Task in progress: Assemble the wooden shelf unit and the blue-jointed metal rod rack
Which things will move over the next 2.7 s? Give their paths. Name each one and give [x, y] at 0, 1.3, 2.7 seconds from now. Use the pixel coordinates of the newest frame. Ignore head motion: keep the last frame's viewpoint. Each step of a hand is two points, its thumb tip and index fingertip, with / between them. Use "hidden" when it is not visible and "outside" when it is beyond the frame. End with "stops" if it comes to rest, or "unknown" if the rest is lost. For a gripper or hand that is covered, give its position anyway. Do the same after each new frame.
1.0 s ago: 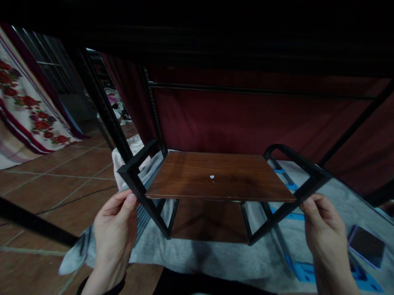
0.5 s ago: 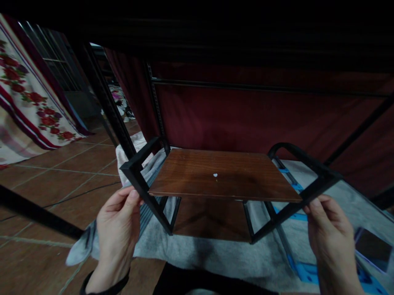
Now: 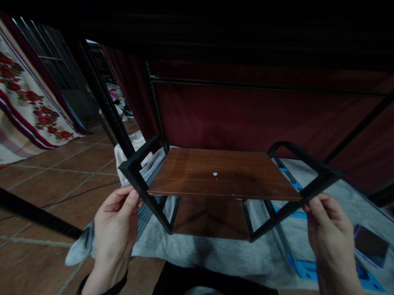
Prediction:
right hand: [310, 199]/[310, 198] [313, 198]/[312, 199] [319, 198]/[313, 199]

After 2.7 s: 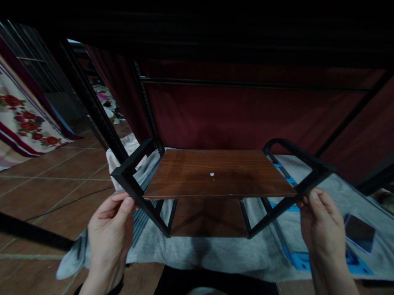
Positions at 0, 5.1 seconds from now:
right hand: [310, 193]/[305, 194] [268, 147]/[264, 159]

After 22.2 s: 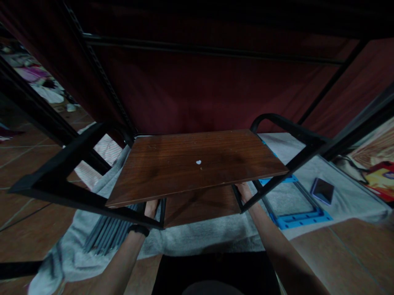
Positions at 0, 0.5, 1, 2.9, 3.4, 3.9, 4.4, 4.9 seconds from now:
left hand: [162, 188]/[161, 187] [163, 187]/[164, 187] [128, 178]/[132, 174] [128, 145]/[128, 144] [130, 142]/[128, 145] [131, 141]/[127, 145] [129, 142]/[125, 143] [128, 142]/[125, 142]
right hand: [234, 182]/[234, 181] [234, 182]/[233, 180] [254, 170]/[252, 166] unknown

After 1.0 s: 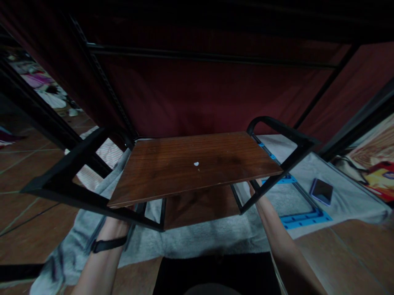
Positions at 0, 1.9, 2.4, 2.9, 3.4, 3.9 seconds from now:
left hand: [129, 180]/[132, 176] [129, 148]/[129, 147] [131, 145]/[129, 148] [132, 144]/[128, 148] [130, 146]/[126, 147] [129, 145]/[127, 145]

